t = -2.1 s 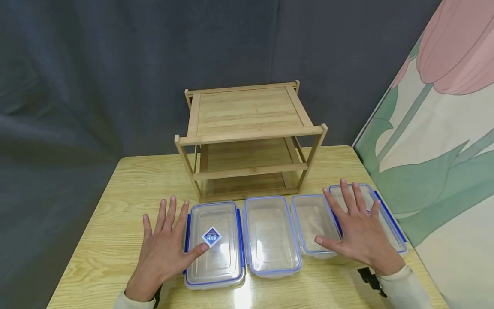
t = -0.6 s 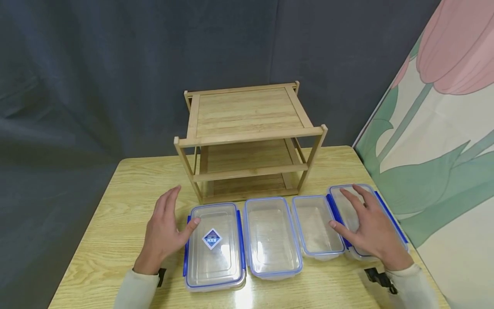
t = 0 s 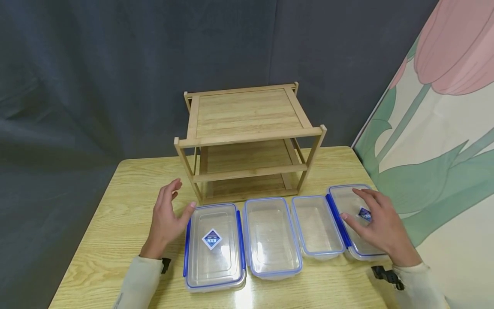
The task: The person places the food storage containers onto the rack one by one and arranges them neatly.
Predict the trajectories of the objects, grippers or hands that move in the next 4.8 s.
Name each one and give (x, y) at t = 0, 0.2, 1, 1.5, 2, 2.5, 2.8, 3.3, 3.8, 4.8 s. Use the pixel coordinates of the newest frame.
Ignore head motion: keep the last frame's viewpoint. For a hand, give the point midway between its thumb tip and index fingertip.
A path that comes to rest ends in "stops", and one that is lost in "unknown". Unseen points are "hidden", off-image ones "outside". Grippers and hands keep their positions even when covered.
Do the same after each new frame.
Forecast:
large clear food container with dark blue clips and diamond label: (367, 221) (367, 221) (367, 221) (367, 221) (367, 221) (365, 222) (367, 223) (371, 223) (372, 220) (378, 214)
left hand: (192, 191) (191, 188) (195, 177) (196, 173) (197, 170) (197, 169) (198, 169) (197, 168) (194, 165) (195, 165)
right hand: (354, 204) (358, 204) (369, 204) (371, 205) (371, 203) (373, 203) (375, 204) (380, 204) (383, 201) (393, 192)

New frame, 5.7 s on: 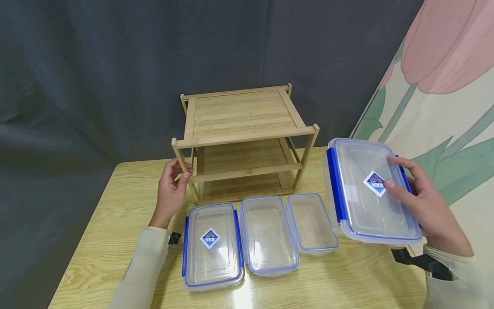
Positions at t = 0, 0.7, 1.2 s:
large clear food container with dark blue clips and diamond label: (373, 191) (369, 175) (355, 157)
right hand: (394, 172) (397, 153) (385, 137)

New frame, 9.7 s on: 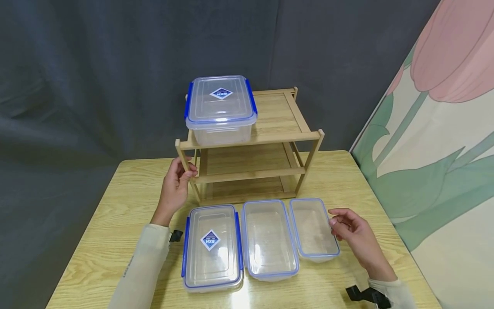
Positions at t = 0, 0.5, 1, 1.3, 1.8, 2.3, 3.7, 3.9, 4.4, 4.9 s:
small clear food container with light blue rim: (313, 228) (313, 228) (313, 228) (313, 228) (314, 228) (314, 228) (318, 223) (318, 223) stops
right hand: (335, 218) (338, 226) (339, 234) (338, 236) (337, 237) (338, 237) (345, 231) (345, 230) stops

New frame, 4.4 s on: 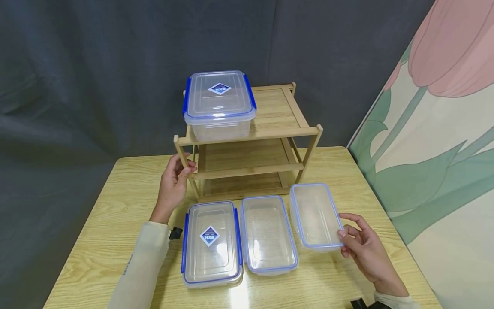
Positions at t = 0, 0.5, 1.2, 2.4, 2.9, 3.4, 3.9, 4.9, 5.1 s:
small clear food container with light blue rim: (317, 216) (317, 214) (317, 206) (316, 186) (313, 177) (312, 160) (307, 144) (294, 130) (295, 129)
right hand: (344, 224) (345, 223) (348, 214) (353, 193) (351, 185) (350, 169) (345, 153) (330, 135) (331, 132)

